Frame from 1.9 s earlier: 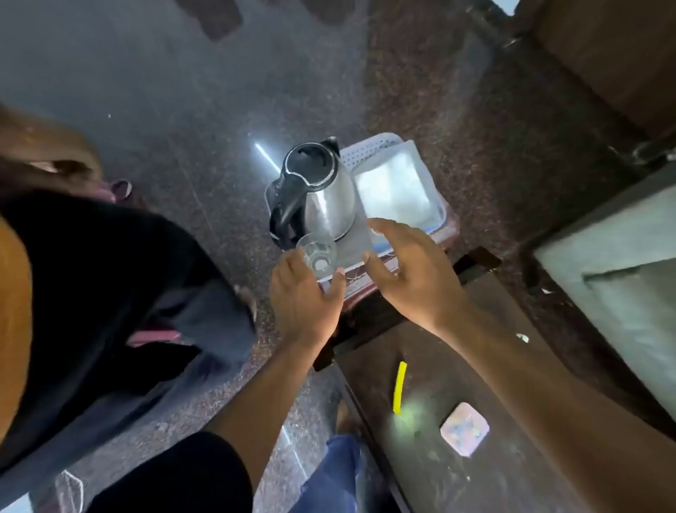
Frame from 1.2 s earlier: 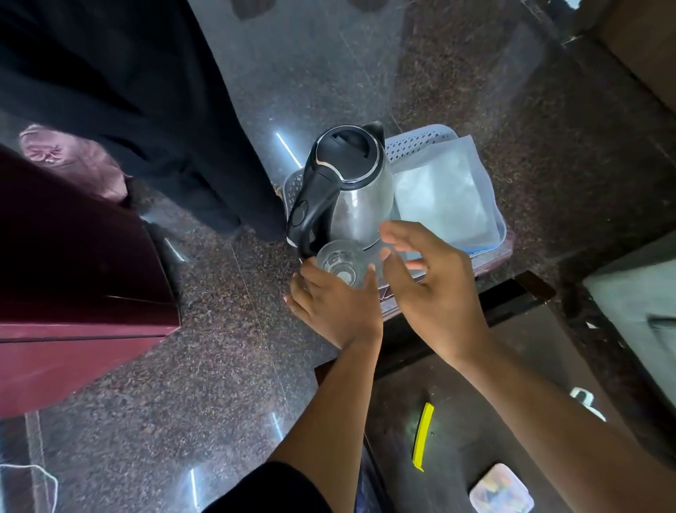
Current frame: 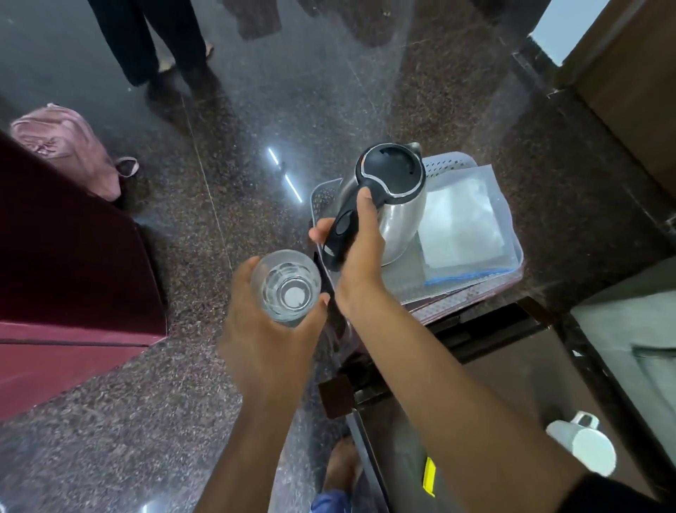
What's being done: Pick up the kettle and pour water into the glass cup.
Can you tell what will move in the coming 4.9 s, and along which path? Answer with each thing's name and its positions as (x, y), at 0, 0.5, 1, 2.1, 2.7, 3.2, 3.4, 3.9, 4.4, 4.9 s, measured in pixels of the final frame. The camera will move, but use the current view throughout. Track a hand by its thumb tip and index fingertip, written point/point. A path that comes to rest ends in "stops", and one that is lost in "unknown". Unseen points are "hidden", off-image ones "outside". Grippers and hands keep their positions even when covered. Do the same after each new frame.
clear glass cup: (287, 286) (280, 242) (326, 223) outside outside outside outside outside outside outside
steel kettle with black handle: (382, 201) (389, 197) (441, 188) outside outside outside outside outside outside outside
left hand: (328, 295)/(260, 256) (318, 252)/(251, 213) (371, 238)/(305, 189) outside outside outside outside outside outside outside
right hand: (358, 195)/(330, 220) (377, 200)/(351, 247) (466, 198)/(442, 268) unknown

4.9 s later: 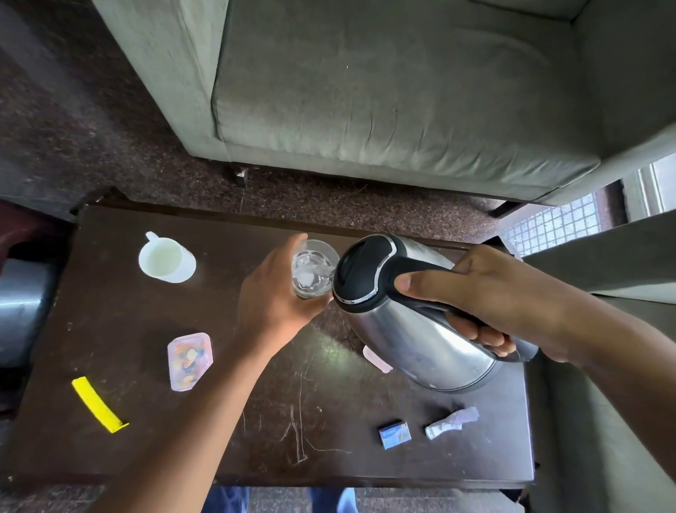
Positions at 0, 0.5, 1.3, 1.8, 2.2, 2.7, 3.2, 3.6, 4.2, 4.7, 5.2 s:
clear glass cup: (313, 270) (314, 277) (317, 281) (315, 279) (316, 278) (312, 273) (306, 269) (306, 267) (295, 273) (295, 273) hidden
steel kettle with black handle: (410, 310) (417, 321) (426, 331) (426, 326) (425, 327) (406, 311) (392, 267) (403, 252) (375, 223) (10, 110) outside
left hand: (335, 289)/(302, 232) (337, 298)/(306, 239) (342, 302)/(308, 244) (337, 300)/(304, 245) (339, 299)/(307, 244) (338, 291)/(304, 241) (331, 285)/(300, 243) (330, 278)/(295, 245) (315, 285)/(267, 221) (52, 260)/outside outside
right hand: (394, 292)/(475, 336) (392, 298)/(473, 345) (402, 308)/(485, 356) (404, 303)/(483, 349) (402, 302)/(479, 350) (422, 305)/(481, 356) (435, 283)/(464, 349) (448, 272)/(461, 342) (430, 242)/(445, 329) outside/(114, 264) unknown

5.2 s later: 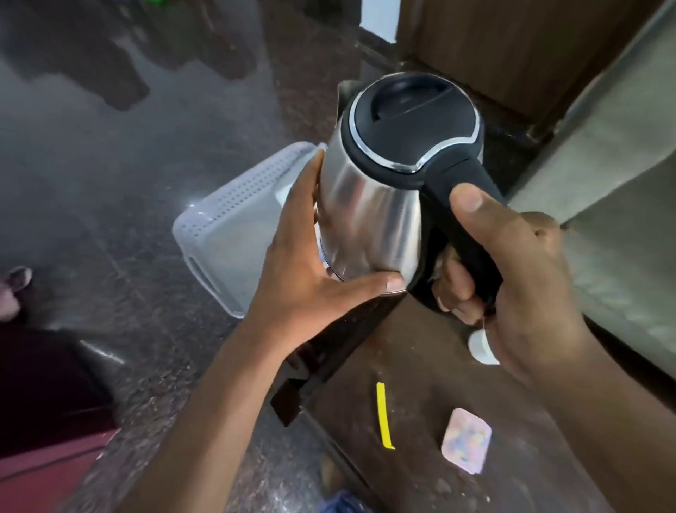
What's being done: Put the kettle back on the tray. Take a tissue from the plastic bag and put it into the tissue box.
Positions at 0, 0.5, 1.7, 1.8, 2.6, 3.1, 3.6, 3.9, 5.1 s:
steel kettle with black handle: (396, 182) (228, 167) (226, 196) (227, 197) (227, 205) (224, 214) stops
clear zip bag with blue seal: (324, 195) (324, 195) (324, 195) (324, 195) (324, 195) (324, 195) (324, 195) (324, 195) (480, 230)
white tissues: (321, 195) (321, 195) (321, 195) (321, 195) (321, 195) (321, 195) (321, 195) (321, 195) (472, 237)
left hand: (400, 276)/(324, 164) (226, 235)/(191, 144) (190, 241)/(200, 178) (191, 243)/(199, 181) (191, 252)/(205, 190) (173, 150)/(170, 108) (330, 207)/(322, 175) (338, 235)/(326, 207) (467, 216)/(467, 238)
right hand: (456, 194)/(467, 295) (206, 162)/(228, 232) (168, 211)/(169, 253) (168, 210)/(172, 253) (167, 218)/(167, 257) (250, 211)/(250, 228) (357, 195)/(367, 175) (360, 199)/(366, 198) (536, 171)/(538, 179)

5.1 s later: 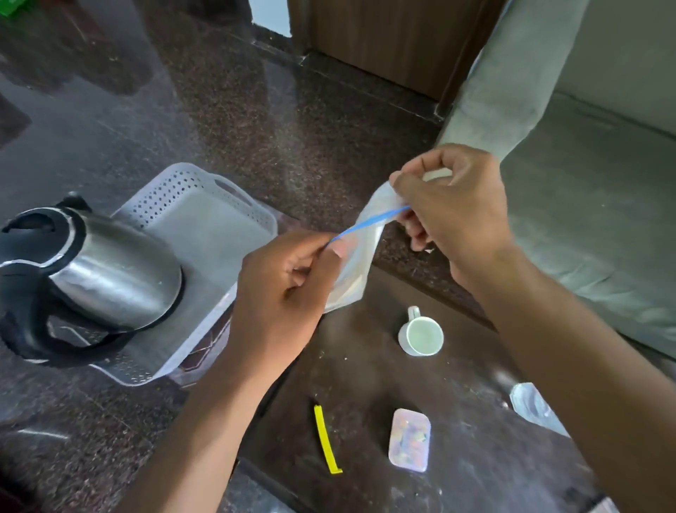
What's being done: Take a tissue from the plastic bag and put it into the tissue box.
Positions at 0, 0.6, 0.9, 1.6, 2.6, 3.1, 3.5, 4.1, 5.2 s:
clear zip bag with blue seal: (361, 245) (631, 351) outside outside outside outside (649, 419) (625, 425) (655, 492)
white tissues: (357, 254) (620, 356) outside outside outside outside outside outside outside
left hand: (336, 238)/(345, 260) (592, 338)/(603, 337) outside (674, 401)/(652, 381) (603, 374)/(637, 380) (610, 381)/(623, 373) (600, 383)/(586, 361) (579, 402)/(604, 382) (624, 455)/(630, 429)
right hand: (403, 174)/(407, 182) (644, 396)/(633, 387) outside outside outside outside outside outside outside

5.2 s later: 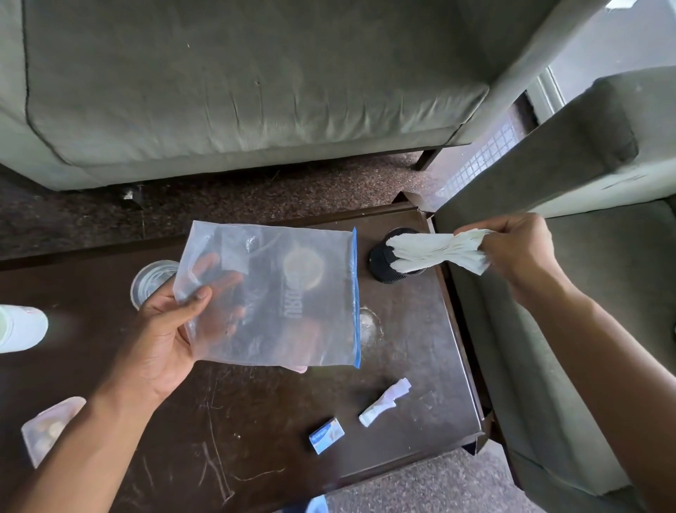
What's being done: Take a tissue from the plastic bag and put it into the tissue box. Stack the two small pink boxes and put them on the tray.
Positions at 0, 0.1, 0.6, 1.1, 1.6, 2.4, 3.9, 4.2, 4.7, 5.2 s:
clear zip bag with blue seal: (272, 296) (275, 297) (296, 298) (291, 275) (221, 274) outside outside outside stops
white tissues: (438, 251) (433, 250) (405, 255) (435, 244) stops
left hand: (207, 294)/(213, 264) (210, 296)/(215, 265) (231, 298)/(237, 272) (219, 280)/(224, 242) (128, 250)/(159, 238) outside outside outside outside (137, 403)/(147, 366)
right hand: (485, 249)/(459, 232) (478, 243)/(450, 227) (429, 253)/(402, 233) (366, 196)/(347, 227) (275, 277)/(272, 256) outside outside outside outside (257, 383)/(254, 345)

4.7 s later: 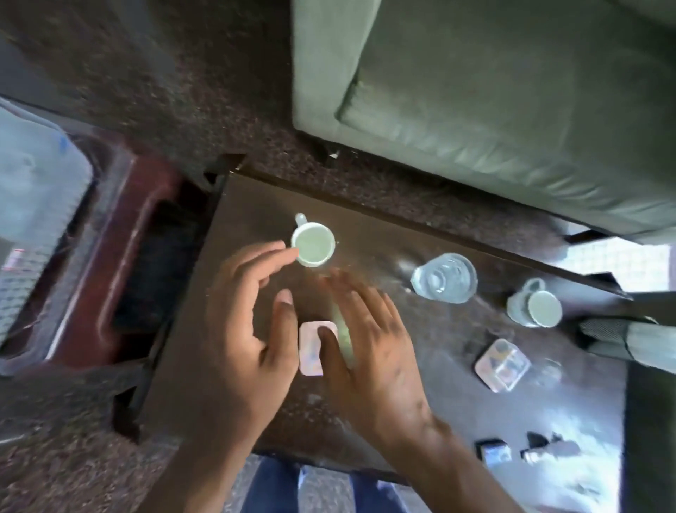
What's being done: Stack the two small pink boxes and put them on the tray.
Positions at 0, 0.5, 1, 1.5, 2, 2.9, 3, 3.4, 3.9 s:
small pink box: (503, 366) (503, 366) (497, 365) (510, 363) (382, 334) (202, 277) (182, 274) outside outside
small pink box: (316, 348) (316, 348) (316, 348) (316, 348) (315, 349) (312, 351) (302, 351) (99, 254) outside
left hand: (276, 295)/(287, 256) (459, 372)/(477, 349) (501, 373)/(511, 351) (483, 332)/(479, 325) (374, 305)/(384, 300) (183, 253)/(202, 261) (160, 252)/(179, 247) outside outside
right hand: (329, 331)/(325, 282) (496, 393)/(500, 359) (492, 386)/(497, 347) (489, 386)/(510, 330) (390, 376)/(421, 297) (317, 381)/(301, 345) (300, 385)/(287, 346) (73, 301)/(97, 238) outside

